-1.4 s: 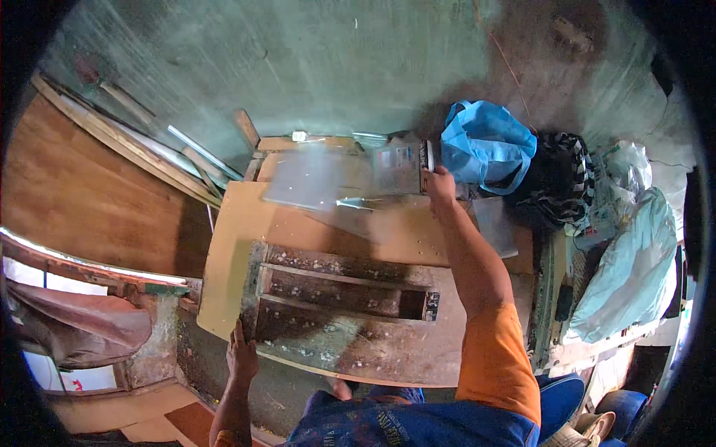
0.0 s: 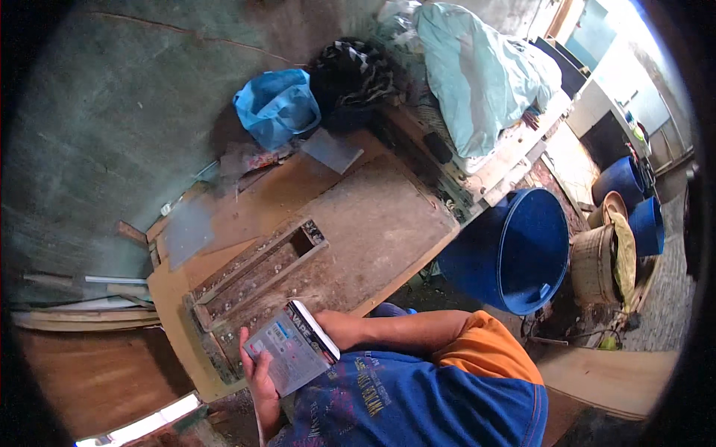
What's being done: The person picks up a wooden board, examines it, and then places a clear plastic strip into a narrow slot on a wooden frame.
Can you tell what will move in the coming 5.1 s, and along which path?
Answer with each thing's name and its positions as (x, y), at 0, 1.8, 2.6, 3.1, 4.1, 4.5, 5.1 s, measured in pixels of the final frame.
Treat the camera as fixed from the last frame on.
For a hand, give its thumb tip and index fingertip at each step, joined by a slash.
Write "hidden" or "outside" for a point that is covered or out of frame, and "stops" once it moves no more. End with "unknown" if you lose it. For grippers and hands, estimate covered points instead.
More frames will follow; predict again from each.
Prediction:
grey mosquito coil box: (291, 348) (279, 347) (324, 355) (297, 329) stops
black spiral mosquito coil: hidden (320, 286) (309, 336) (267, 317) (263, 325) (265, 327) (268, 328)
left hand: (266, 352)/(244, 328) (257, 357)/(227, 339) (289, 339)/(289, 339) (258, 334)/(266, 334) (274, 339)/(273, 330) (281, 338)/(274, 328) (282, 339)/(280, 331)
right hand: (315, 352)/(298, 340) (347, 277)/(340, 264) (298, 312)/(286, 305) (301, 331)/(301, 312) (296, 325)/(296, 313) (297, 327)/(297, 316) (297, 325)/(300, 318)

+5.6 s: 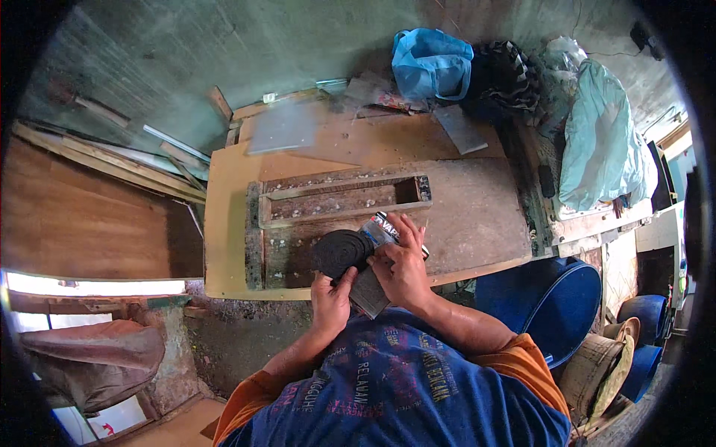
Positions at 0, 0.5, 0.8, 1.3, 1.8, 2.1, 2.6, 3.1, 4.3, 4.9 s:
grey mosquito coil box: (369, 268) (367, 258) (370, 268) (380, 299) (358, 274) (359, 272) (350, 259) (374, 147) (376, 100) (376, 100)
black spiral mosquito coil: (341, 255) (331, 249) (334, 253) (364, 258) (414, 237) (403, 252) hidden hidden hidden hidden
short curved black coil piece: hidden hidden (445, 227) (443, 230) (443, 230) (443, 230) (443, 230) (443, 230) (445, 222) (325, 304)
left hand: (351, 269)/(351, 260) (341, 266)/(339, 256) (342, 272)/(340, 256) (356, 287)/(356, 279) (318, 281)/(321, 289) (326, 277)/(326, 287) (326, 266)/(325, 266) (301, 282)/(286, 259) (333, 288)/(341, 278) (318, 308)/(328, 299)
right hand: (375, 260)/(379, 255) (421, 239)/(425, 234) (451, 240)/(455, 234) (388, 252)/(385, 228) (429, 237)/(434, 216) (405, 254)/(404, 241) (381, 268)/(382, 237) (404, 143)/(405, 134) (443, 235)/(450, 236) (377, 290)/(386, 282)

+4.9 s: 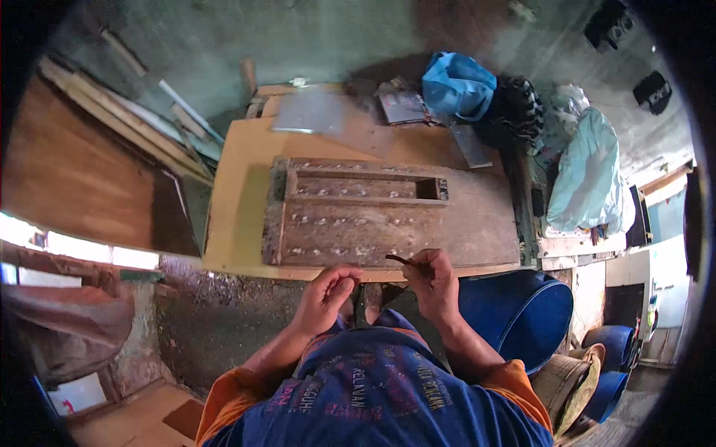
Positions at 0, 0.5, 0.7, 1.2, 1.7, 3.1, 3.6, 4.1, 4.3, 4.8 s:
short curved black coil piece: (401, 259) (299, 302) (272, 308) (381, 297) (481, 256) (450, 250) (456, 243) (466, 244) (471, 237) (501, 227)
left hand: (350, 282)/(357, 275) (312, 285)/(317, 279) (292, 288)/(297, 271) (342, 287)/(344, 281) (427, 258)/(425, 262) (416, 253)/(415, 255) (430, 251)/(428, 254) (436, 258)/(434, 259) (439, 256)/(438, 256) (454, 248)/(452, 249)
right hand: (408, 267)/(417, 261) (392, 292)/(390, 283) (398, 333)/(394, 326) (419, 325)/(414, 321) (524, 223)/(528, 218) (563, 256)/(564, 256) (583, 239)/(584, 237) (590, 242)/(591, 242) (587, 253)/(589, 252) (538, 257)/(537, 257)

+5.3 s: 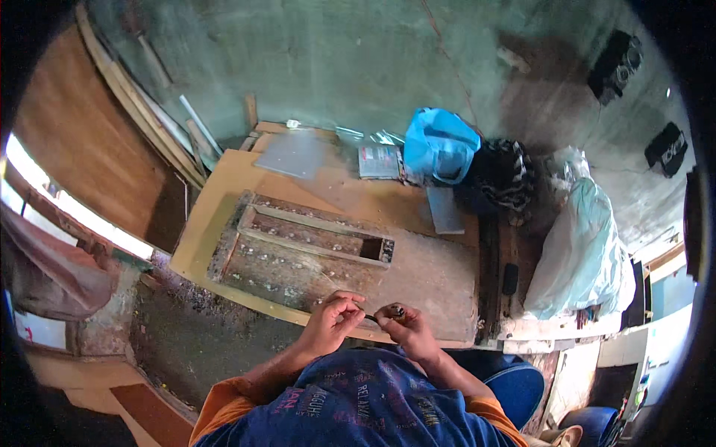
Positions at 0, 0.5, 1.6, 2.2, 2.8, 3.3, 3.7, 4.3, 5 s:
short curved black coil piece: (368, 317) (373, 312) (360, 293) (378, 298) stops
left hand: (362, 314)/(358, 313) (368, 309)/(372, 305) (343, 284)/(351, 280) (359, 288)/(368, 284) (366, 291)/(374, 288) stops
right hand: (382, 320)/(379, 315) (379, 317)/(377, 316) (398, 307)/(388, 308) (397, 302)/(390, 316) (397, 300)/(392, 310) (394, 300)/(390, 304) stops

